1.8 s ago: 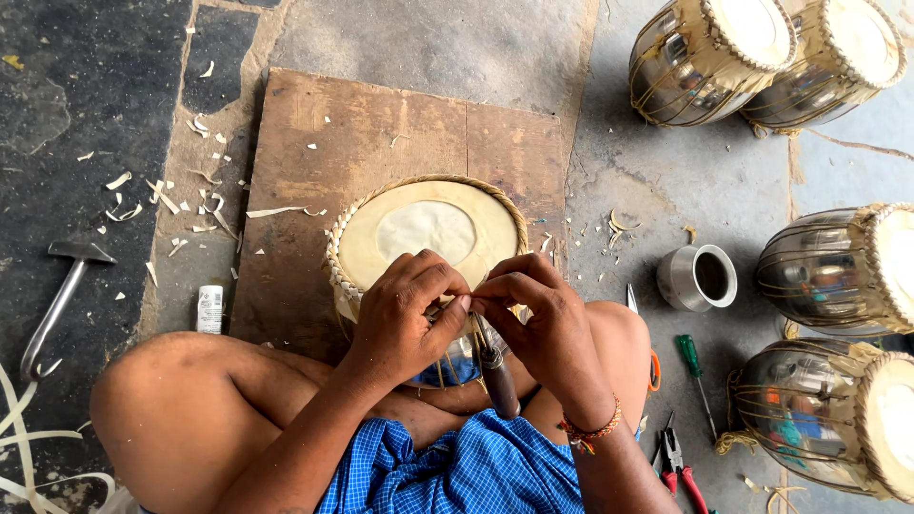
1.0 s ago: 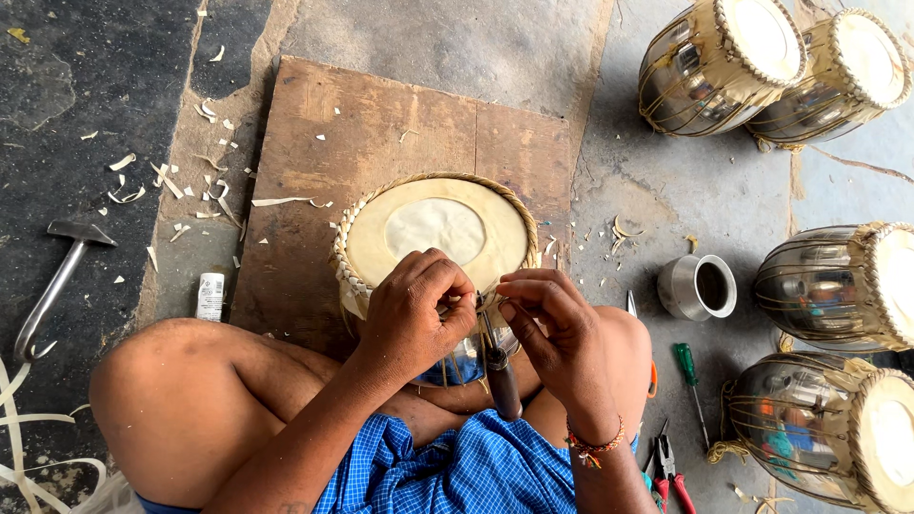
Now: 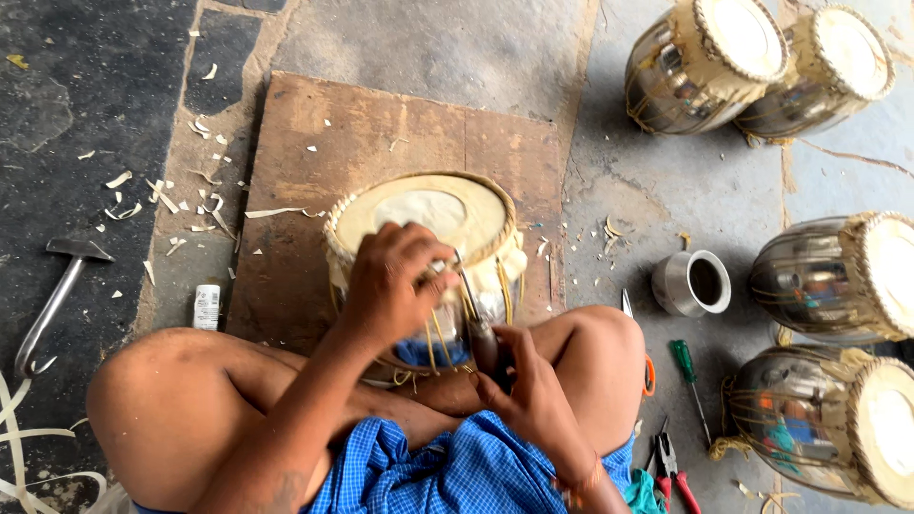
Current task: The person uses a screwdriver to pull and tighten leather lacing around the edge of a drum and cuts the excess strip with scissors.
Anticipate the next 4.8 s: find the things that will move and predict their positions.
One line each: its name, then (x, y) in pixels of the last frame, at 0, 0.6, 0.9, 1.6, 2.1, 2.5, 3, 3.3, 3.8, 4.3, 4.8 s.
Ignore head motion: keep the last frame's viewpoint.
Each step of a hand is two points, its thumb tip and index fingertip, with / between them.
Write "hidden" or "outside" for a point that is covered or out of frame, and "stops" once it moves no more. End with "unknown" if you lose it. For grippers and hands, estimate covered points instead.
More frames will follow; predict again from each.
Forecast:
steel drum with laced hide head: (424, 268) (432, 279) (428, 265) (433, 261) (424, 266) (436, 275) (440, 268) (440, 261) (440, 269) (445, 266) (445, 278)
wooden-handled screwdriver awl: (483, 340) (478, 436) (537, 304) (508, 269) (490, 260) (537, 275) (527, 359) (521, 352) (488, 348) (486, 330) (477, 359)
left hand: (459, 276)/(448, 259) (419, 222)/(416, 206) (443, 256)/(440, 239) (467, 269)/(469, 258) (468, 267)/(475, 252) (470, 277)/(455, 259) (460, 272)/(461, 251) (462, 266)/(461, 249) (459, 264)/(459, 253) (462, 268)/(461, 259) (471, 285)/(474, 275)
right hand: (476, 375)/(494, 323) (474, 472)/(483, 415) (498, 328)/(516, 316) (489, 272)/(505, 259) (479, 273)/(507, 272) (520, 328)/(540, 270) (522, 388)/(529, 336) (514, 379)/(524, 322) (479, 371)/(488, 326) (471, 358)/(498, 317) (462, 390)/(486, 334)

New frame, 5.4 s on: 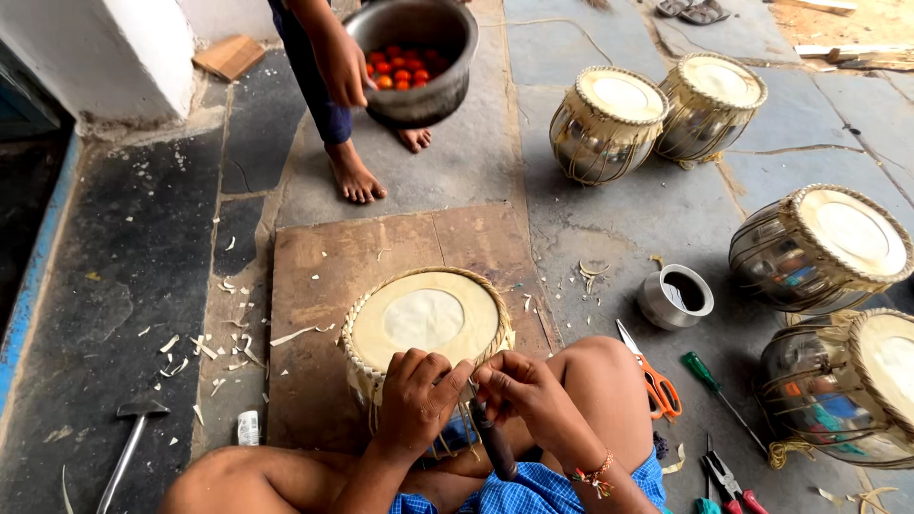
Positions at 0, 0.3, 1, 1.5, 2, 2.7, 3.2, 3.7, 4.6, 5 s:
steel drum with laced hide head: (426, 350) (422, 348) (413, 348) (412, 338) (410, 333) (410, 329) (411, 329) (408, 331) (398, 325) (411, 311)
wooden-handled screwdriver awl: (488, 433) (488, 433) (488, 433) (488, 433) (488, 433) (488, 433) (488, 433) (470, 394) (466, 346) (445, 351)
left hand: (460, 384)/(471, 362) (465, 387)/(473, 362) (457, 385)/(464, 371) (460, 391)/(458, 364) (450, 368)/(442, 358) (451, 370)/(439, 355) (458, 380)/(449, 357) (442, 344)/(433, 324) (416, 336)/(411, 324) (421, 355)/(426, 342)
right hand: (485, 369)/(480, 382) (484, 376)/(477, 382) (485, 387)/(484, 384) (474, 383)/(477, 379) (473, 359)/(474, 339) (471, 360)/(469, 348) (468, 368)/(470, 358) (466, 418)/(478, 376) (448, 360)/(461, 344) (455, 362)/(466, 354)

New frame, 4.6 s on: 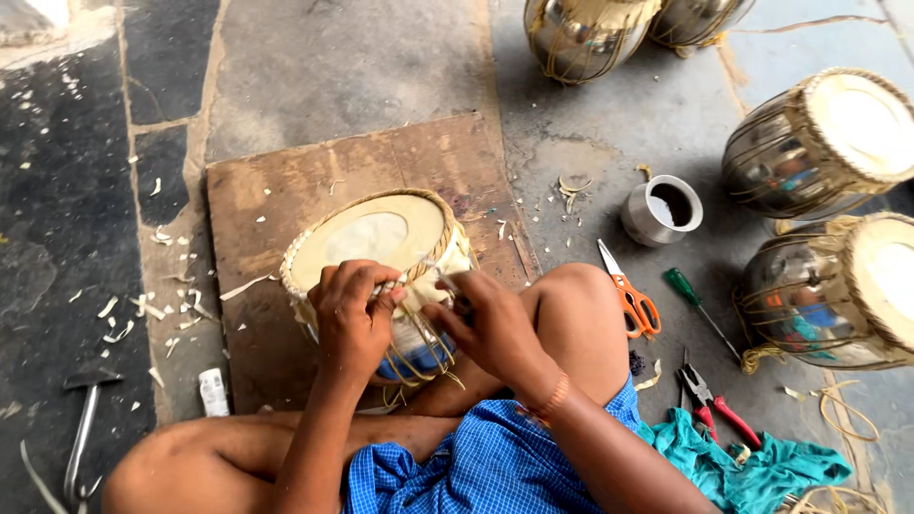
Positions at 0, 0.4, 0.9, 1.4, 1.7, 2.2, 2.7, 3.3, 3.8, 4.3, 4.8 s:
steel drum with laced hide head: (378, 278) (391, 259) (374, 280) (396, 280) (399, 280) (394, 247) (405, 252) (368, 275) (378, 262) stops
wooden-handled screwdriver awl: (457, 297) (438, 301) (475, 292) (414, 240) (496, 240) (565, 235) (737, 223) (666, 196) (428, 239) (325, 219) (333, 222)
left hand: (400, 290)/(393, 277) (409, 305)/(414, 292) (388, 292)/(387, 273) (400, 286)/(390, 249) (399, 265)/(395, 252) (426, 293)/(421, 278) (408, 325)/(409, 317) (363, 320)/(366, 302) (385, 318)/(387, 291) (380, 307)/(381, 279) (380, 305)/(383, 286)
right hand: (437, 315)/(452, 297) (445, 316)/(457, 306) (462, 275)/(463, 282) (397, 277)/(407, 223) (473, 281)/(484, 238) (585, 251)/(610, 209) (725, 223)/(750, 207) (721, 172)/(706, 163) (465, 201)/(468, 191) (344, 174)/(339, 194) (354, 191)/(341, 204)

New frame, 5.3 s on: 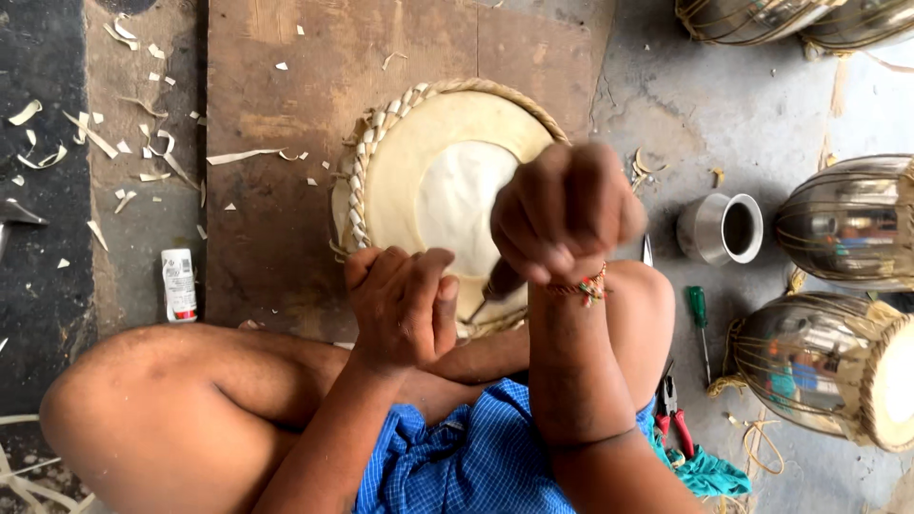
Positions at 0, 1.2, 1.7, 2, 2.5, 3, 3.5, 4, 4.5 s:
steel drum with laced hide head: (454, 211) (473, 221) stops
wooden-handled screwdriver awl: (504, 278) (526, 257) stops
long pointed leather strip: hidden outside outside outside hidden outside (557, 485) (581, 465) (498, 376)
left hand: (449, 272)/(450, 251) outside outside outside unknown
right hand: (598, 180)/(578, 236) (479, 340)/(483, 298) (453, 364)/(458, 319) (436, 381)/(444, 329) outside/(384, 463) (522, 507)/(492, 486) (572, 441)/(534, 434) (602, 434)/(560, 425) (612, 474)/(579, 444)

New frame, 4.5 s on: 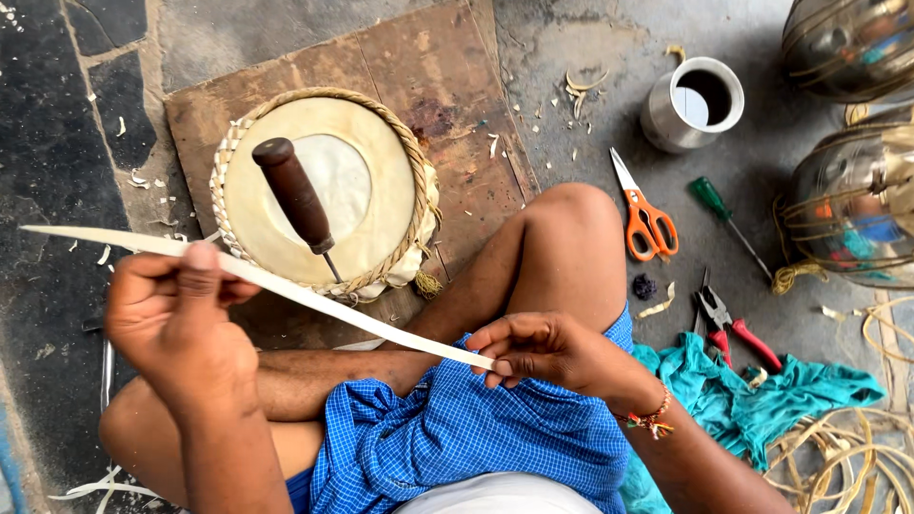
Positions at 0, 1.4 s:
long pointed leather strip: (293, 290) (719, 112)
left hand: (202, 247)/(195, 266) (362, 339)/(364, 330)
right hand: (500, 366)/(472, 348) (728, 116)/(727, 111)

